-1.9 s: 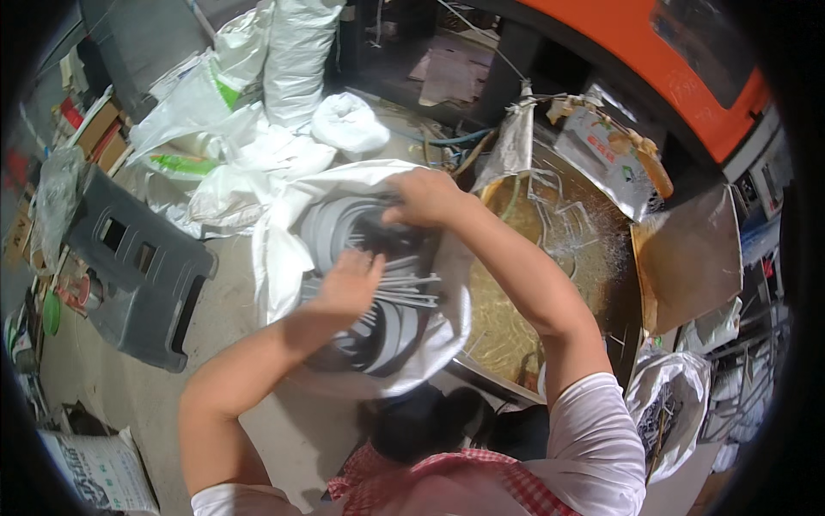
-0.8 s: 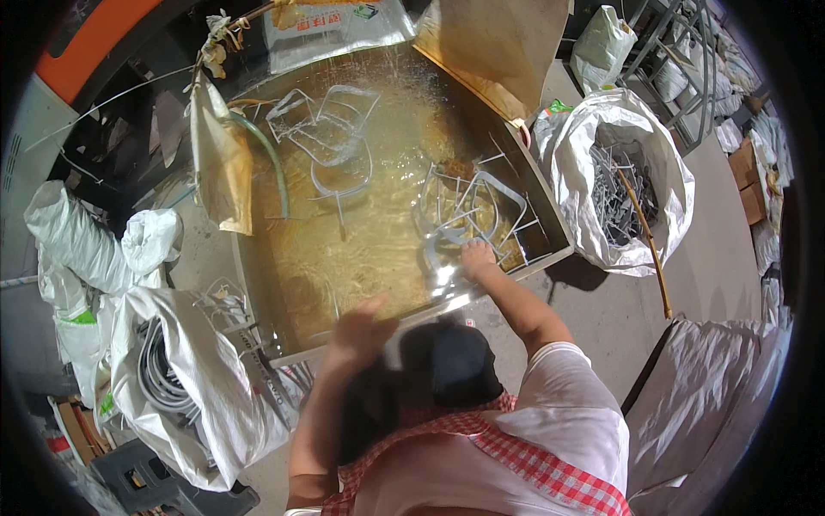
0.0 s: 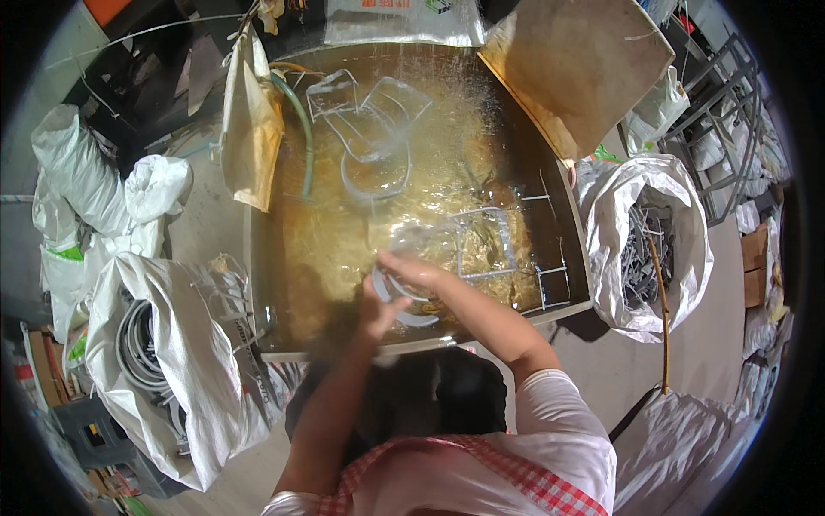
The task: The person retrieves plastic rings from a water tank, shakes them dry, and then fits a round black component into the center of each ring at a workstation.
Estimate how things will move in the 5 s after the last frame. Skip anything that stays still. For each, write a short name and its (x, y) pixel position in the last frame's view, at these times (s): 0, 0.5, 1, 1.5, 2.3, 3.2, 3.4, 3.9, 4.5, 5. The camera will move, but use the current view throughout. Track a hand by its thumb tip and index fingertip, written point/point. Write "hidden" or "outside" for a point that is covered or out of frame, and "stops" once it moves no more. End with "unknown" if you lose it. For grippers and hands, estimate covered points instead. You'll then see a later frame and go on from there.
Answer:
bunch of grey U-shaped plastic bands: (415, 271) (378, 282) (361, 272) (351, 278) (419, 215) (357, 267) (350, 262) (333, 281) (378, 299) (347, 228)
left hand: (406, 294)/(384, 271) (350, 284)/(352, 283) (334, 292)/(336, 279) (309, 293)/(309, 271) (383, 285)/(383, 263) (342, 259)/(335, 235) (325, 265)/(307, 255) (319, 260)/(347, 244) (372, 318)/(406, 299) (349, 266)/(336, 248)
right hand: (379, 252)/(375, 267) (439, 251)/(462, 232) (445, 248)/(415, 264) (522, 225)/(503, 220) (436, 240)/(440, 224) (377, 310)/(381, 264) (373, 305)/(380, 262) (421, 297)/(386, 284) (395, 248)/(384, 231) (429, 212)/(406, 202)

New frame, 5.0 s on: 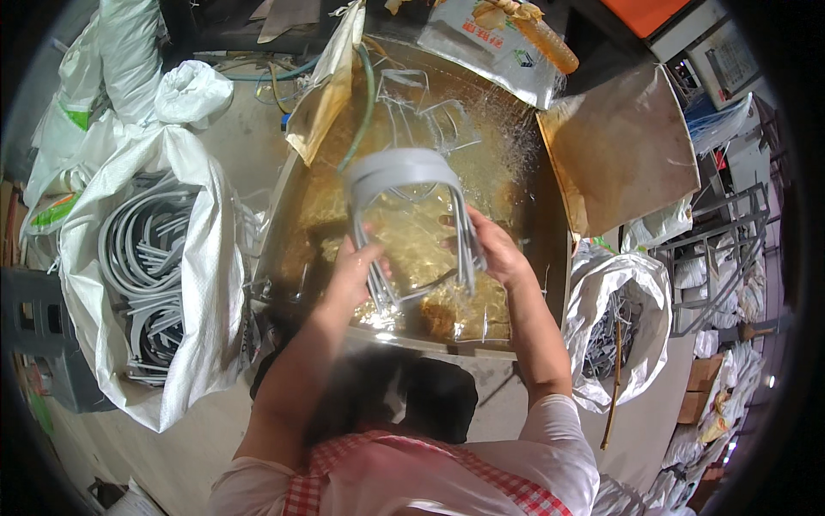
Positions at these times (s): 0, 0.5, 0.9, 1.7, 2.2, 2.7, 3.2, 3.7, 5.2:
bunch of grey U-shaped plastic bands: (407, 213) (374, 200) (335, 201) (340, 238) stops
bunch of thin grey plastic sprues: (534, 300) (534, 300) (534, 300) (534, 300) (534, 300) (542, 300) (530, 289) (457, 315) hidden
left hand: (382, 248)/(371, 227) (357, 237)/(344, 221) (313, 229)/(278, 184) (365, 291)/(360, 267) (382, 304)/(373, 274) (386, 318)/(383, 290) (384, 319)/(385, 292) (401, 320)/(401, 295) (391, 351)/(389, 320)
right hand: (482, 227)/(454, 212) (462, 278)/(462, 275) (306, 300)/(297, 281) (401, 214)/(400, 208) (391, 208)/(395, 203) (528, 308)/(531, 306) (509, 304)/(514, 306) (458, 328)/(458, 324) (497, 389)/(505, 377)

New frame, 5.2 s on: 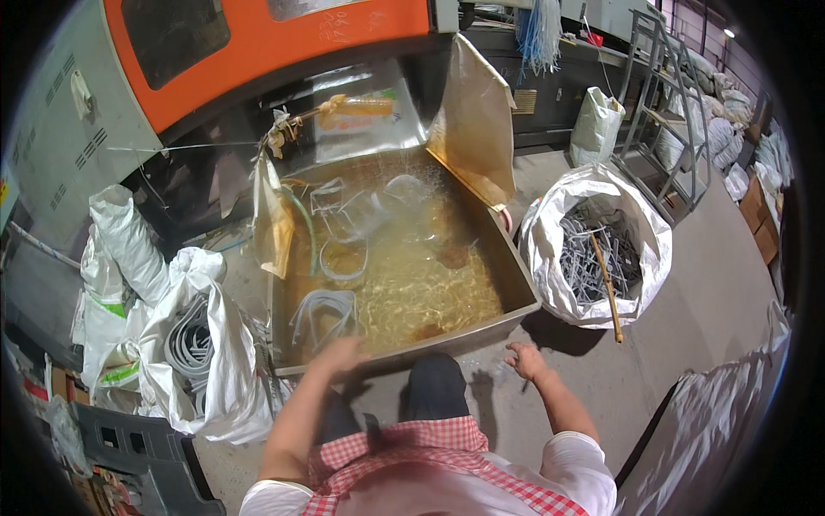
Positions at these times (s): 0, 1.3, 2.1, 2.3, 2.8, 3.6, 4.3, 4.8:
long wooden stick: (607, 286) (602, 273) (646, 317) (642, 330) (635, 273) (620, 268) (525, 204) (525, 204)
left hand: (369, 358)/(364, 341) (392, 308)/(393, 295) (343, 323)/(343, 316) (362, 314)/(358, 315) (361, 291)/(358, 286) (374, 289)/(373, 284) (432, 265)/(426, 253) (675, 329)/(671, 320)
right hand: (505, 361)/(508, 348) (608, 306)/(609, 309) (634, 492)/(629, 510) (620, 499)/outside (631, 323)/(625, 338) (600, 333)/(597, 331) (561, 338)/(560, 335) outside

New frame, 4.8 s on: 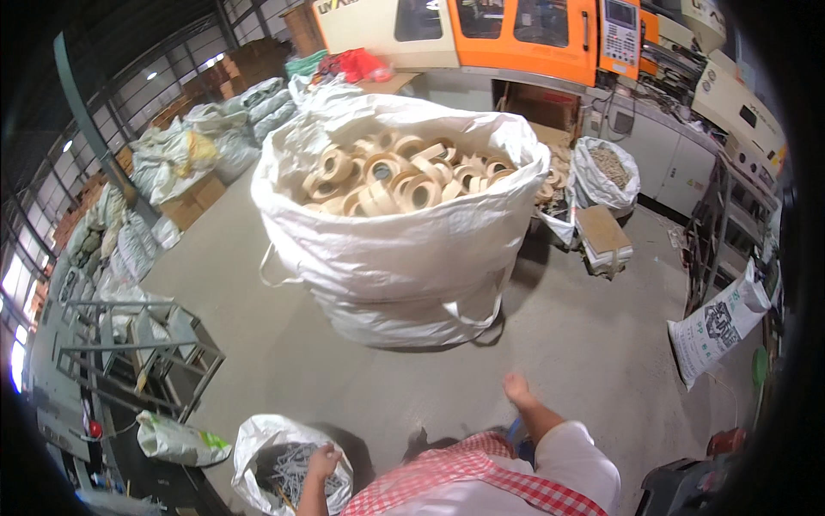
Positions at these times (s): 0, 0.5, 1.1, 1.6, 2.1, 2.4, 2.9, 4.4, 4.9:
large white bulk bag of beige rings: (402, 219) (409, 204) (390, 206) (391, 213) (399, 205) stops
left hand: (339, 453)/(331, 448) (412, 235)/(409, 207) (337, 286)/(349, 279) (409, 243)/(399, 220) (497, 122)/(480, 111) (511, 126)/(483, 109) (517, 177)/(508, 161) (525, 188)/(510, 180) (562, 190)/(552, 194)
right hand: (502, 380)/(503, 383) (473, 270)/(486, 235) (396, 256)/(406, 244) (502, 229)/(499, 217) (600, 291)/(600, 287) (618, 314)/(620, 316) (623, 259)/(624, 263) (593, 169)/(595, 172) (590, 165)/(591, 168)

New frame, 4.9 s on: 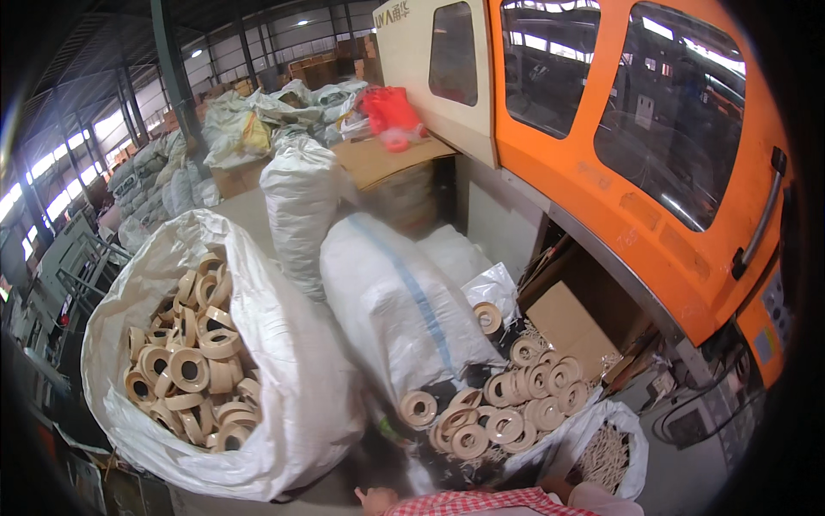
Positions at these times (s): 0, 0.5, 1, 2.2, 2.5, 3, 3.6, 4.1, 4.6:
beige plastic ring: (469, 441) (469, 441) (469, 441) (468, 448) (465, 446) (413, 428) (465, 454) (471, 452) (473, 461)
left hand: (400, 501)/(395, 489) (443, 503)/(435, 493) (440, 492)/(443, 481) (454, 462)/(452, 456) (442, 452)/(441, 449) (416, 433)/(409, 426) (468, 459)/(465, 449) (472, 459)/(472, 448) (470, 457)/(475, 452)
right hand: (539, 480)/(542, 479) (554, 469)/(552, 469) (483, 471)/(479, 465) (478, 469)/(476, 461) (461, 464)/(459, 452) (446, 453)/(446, 448) (468, 464)/(466, 445) (472, 462)/(475, 442) (480, 468)/(465, 459)

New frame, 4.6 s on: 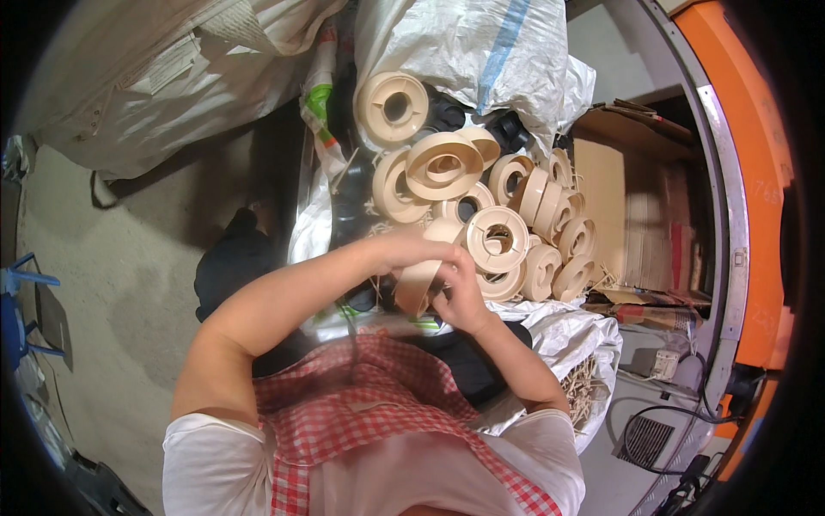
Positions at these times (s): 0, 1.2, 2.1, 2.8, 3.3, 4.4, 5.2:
beige plastic ring: (427, 266) (380, 275) stops
beige plastic ring: (443, 165) (430, 115) (387, 134) (453, 208) (443, 225) hidden hidden
beige plastic ring: (400, 186) (400, 186) (400, 186) (400, 186) (400, 186) (444, 196) (431, 233)
round black cap: hidden hidden (433, 187) (488, 223) hidden hidden hidden
left hand: (455, 254)/(457, 249) (406, 141)/(396, 118) (407, 163)/(384, 131) (474, 227)/(474, 196) (457, 234)/(461, 212) (436, 199)/(438, 198) (453, 238)/(453, 217)
right hand: (435, 287)/(431, 251) (422, 148)/(415, 143) (437, 195)/(448, 203) (462, 225)/(473, 213) (442, 265)/(474, 225) (457, 196)/(478, 171) (422, 252)/(451, 214)

